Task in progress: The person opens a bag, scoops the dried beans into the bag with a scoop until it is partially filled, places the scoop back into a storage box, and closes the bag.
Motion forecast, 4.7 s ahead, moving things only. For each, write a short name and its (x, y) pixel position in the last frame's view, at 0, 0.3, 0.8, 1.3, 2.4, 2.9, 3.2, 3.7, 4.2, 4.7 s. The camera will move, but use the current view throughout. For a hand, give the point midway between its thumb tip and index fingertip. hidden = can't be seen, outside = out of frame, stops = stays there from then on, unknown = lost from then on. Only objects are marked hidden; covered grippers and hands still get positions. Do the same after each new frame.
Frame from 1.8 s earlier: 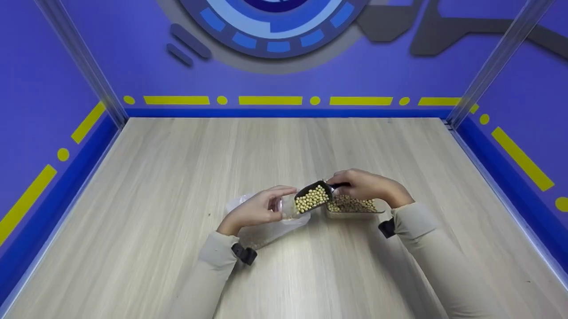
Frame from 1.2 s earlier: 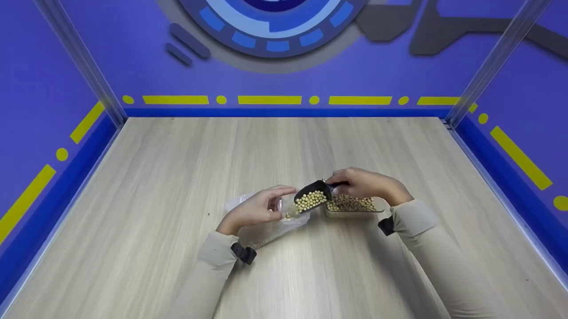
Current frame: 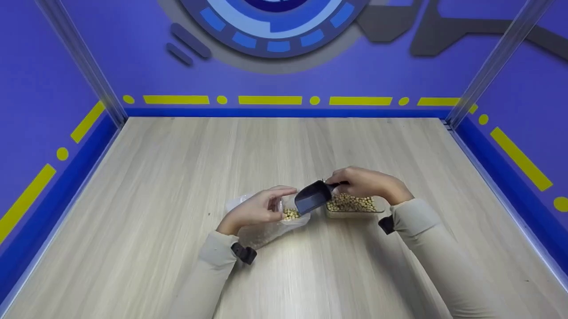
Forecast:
black plastic scoop: (316, 195) (316, 193) (316, 191) (316, 189) (347, 183) (359, 185) (368, 186) (376, 186) stops
right hand: (333, 194) (333, 192) (333, 190) (335, 186) (364, 183) (376, 185) (384, 186) (391, 185) stops

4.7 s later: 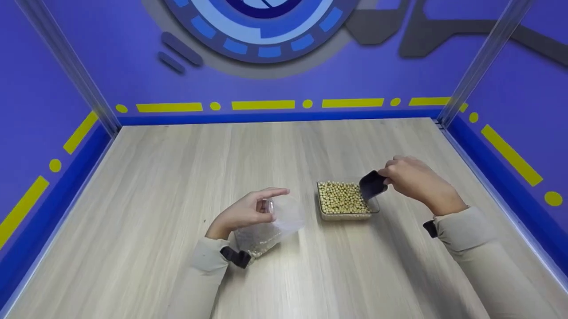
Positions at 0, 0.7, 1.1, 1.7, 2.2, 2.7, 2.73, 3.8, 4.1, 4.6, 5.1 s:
black plastic scoop: (374, 184) (368, 188) (366, 190) (364, 192) (362, 193) (361, 193) (361, 193) (356, 196) (356, 196) (353, 196) (351, 197)
right hand: (388, 185) (383, 188) (379, 192) (376, 196) (374, 194) (373, 193) (372, 193) (365, 197) (366, 197) (362, 197) (360, 197)

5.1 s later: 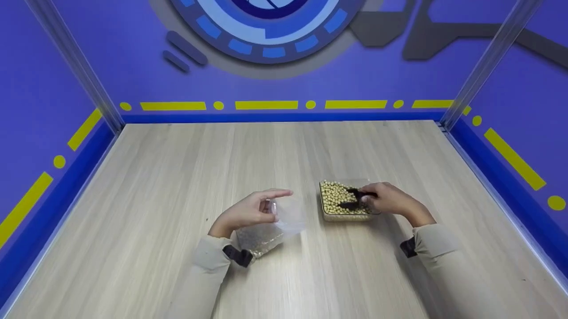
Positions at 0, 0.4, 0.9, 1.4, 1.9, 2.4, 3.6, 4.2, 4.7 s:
black plastic scoop: (353, 198) (353, 197) (353, 196) (352, 196) (352, 195) (351, 195) (348, 192) (349, 190) (350, 186)

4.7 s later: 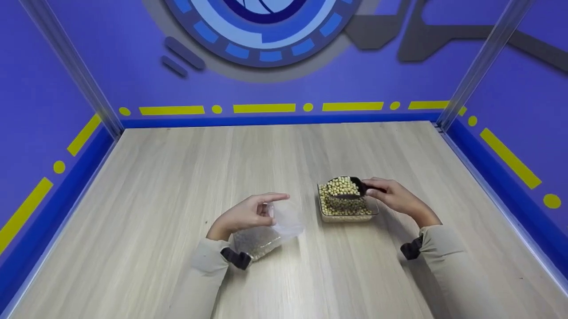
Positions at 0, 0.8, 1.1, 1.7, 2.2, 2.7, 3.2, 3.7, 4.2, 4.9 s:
black plastic scoop: (348, 187) (328, 192) (321, 194) (311, 200) stops
right hand: (364, 190) (345, 193) (339, 195) (329, 198) stops

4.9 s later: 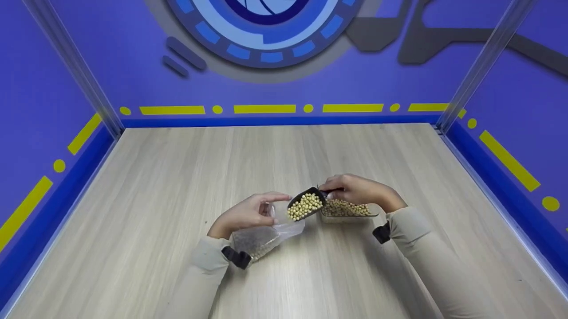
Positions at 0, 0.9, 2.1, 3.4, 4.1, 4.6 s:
black plastic scoop: (309, 202) (309, 202) (309, 204) (336, 187) (358, 186) (367, 184)
right hand: (327, 197) (325, 198) (326, 196) (354, 186) (374, 185) (381, 184)

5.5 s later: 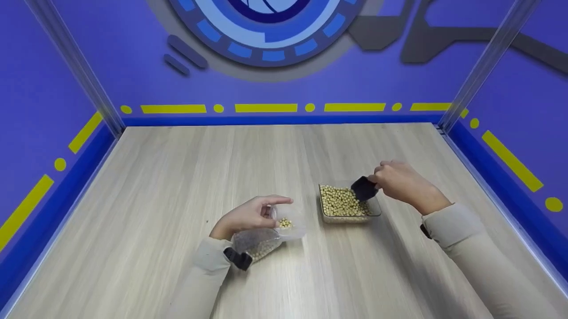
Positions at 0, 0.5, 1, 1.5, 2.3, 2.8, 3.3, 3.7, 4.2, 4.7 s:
black plastic scoop: (365, 187) (362, 189) (361, 193) (359, 193) (353, 199) (349, 200) stops
right hand: (379, 189) (375, 190) (373, 192) (372, 192) (363, 199) (360, 201) (358, 200) stops

